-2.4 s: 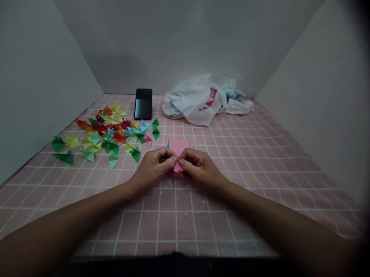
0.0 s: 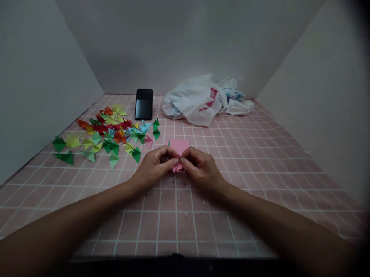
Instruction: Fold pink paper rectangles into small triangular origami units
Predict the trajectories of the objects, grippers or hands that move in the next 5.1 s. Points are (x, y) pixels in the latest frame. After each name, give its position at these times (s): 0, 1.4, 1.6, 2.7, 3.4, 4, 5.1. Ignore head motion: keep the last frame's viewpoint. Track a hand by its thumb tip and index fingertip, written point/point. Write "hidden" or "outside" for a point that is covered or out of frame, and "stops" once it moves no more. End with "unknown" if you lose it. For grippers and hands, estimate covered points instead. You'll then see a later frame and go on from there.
pink folded origami paper: (178, 165) (183, 155) (182, 160) (177, 157) (177, 163) stops
right hand: (180, 159)/(183, 166) (187, 150)/(190, 157) (182, 153)/(187, 158) (176, 165)/(175, 161) (177, 160)/(180, 158) (175, 162)/(182, 160) (179, 155)/(184, 162)

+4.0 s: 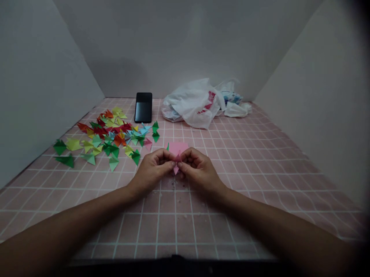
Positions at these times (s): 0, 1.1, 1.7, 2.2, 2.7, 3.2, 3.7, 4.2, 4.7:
pink folded origami paper: (176, 166) (178, 167) (179, 162) (181, 159) (178, 159) (180, 161) (180, 154) stops
left hand: (178, 163)/(176, 161) (181, 162)/(176, 155) (182, 165)/(174, 171) (180, 163)/(173, 168) (176, 161)/(171, 166) (181, 160)/(175, 168) (178, 156)/(171, 164) (178, 154)/(174, 167) (175, 160)/(175, 166)
right hand: (174, 164)/(180, 162) (178, 158)/(182, 164) (177, 158)/(182, 166) (185, 148)/(186, 163) (183, 153)/(182, 153) (179, 153)/(185, 164) (185, 148)/(188, 158) (184, 149)/(186, 158) (181, 152)/(182, 153)

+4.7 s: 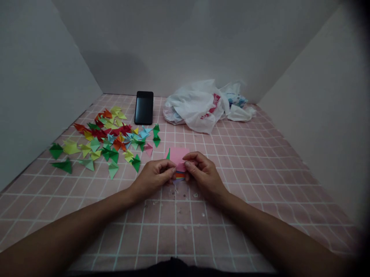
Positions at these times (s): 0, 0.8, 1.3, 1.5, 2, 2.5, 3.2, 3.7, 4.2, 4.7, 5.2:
pink folded origami paper: (180, 166) (179, 177) (176, 179) (177, 180) (175, 173) (179, 167) (180, 173) (183, 163) (183, 166) (181, 162) (181, 164)
left hand: (177, 171)/(176, 175) (177, 167)/(172, 173) (176, 167)/(173, 177) (174, 165)/(171, 177) (175, 165)/(172, 177) (180, 167)/(175, 178) (182, 163)/(175, 173) (184, 161)/(175, 169) (183, 167)/(174, 173) (183, 165)/(176, 174) (179, 164)/(173, 172)
right hand: (184, 163)/(184, 163) (179, 171)/(185, 180) (173, 174)/(181, 188) (173, 175)/(182, 188) (173, 174)/(180, 185) (178, 167)/(182, 178) (178, 169)/(181, 179) (187, 160)/(189, 169) (189, 158)/(191, 170) (180, 167)/(181, 169) (186, 161)/(186, 163)

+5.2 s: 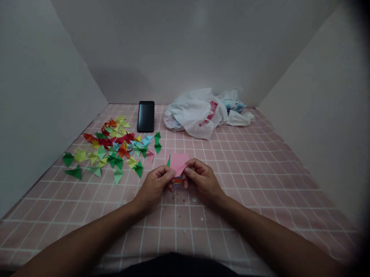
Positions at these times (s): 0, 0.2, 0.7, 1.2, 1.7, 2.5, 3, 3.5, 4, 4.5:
pink folded origami paper: (179, 171) (179, 171) (178, 172) (179, 173) (181, 175) (178, 177) (178, 178) (177, 177) (177, 179) (176, 175)
left hand: (178, 171)/(173, 179) (177, 172)/(171, 179) (179, 172)/(173, 181) (179, 174)/(174, 183) (178, 177)/(173, 174) (175, 177)/(175, 178) (177, 177)/(175, 175) (178, 178)/(174, 176) (173, 178)/(175, 178) (174, 174)/(171, 173)
right hand: (184, 169)/(185, 170) (184, 168)/(186, 171) (177, 177)/(181, 179) (178, 177)/(180, 178) (179, 180)/(182, 181) (176, 180)/(180, 183) (178, 179)/(181, 178) (178, 178)/(180, 177) (180, 180)/(179, 180) (179, 177)/(179, 174)

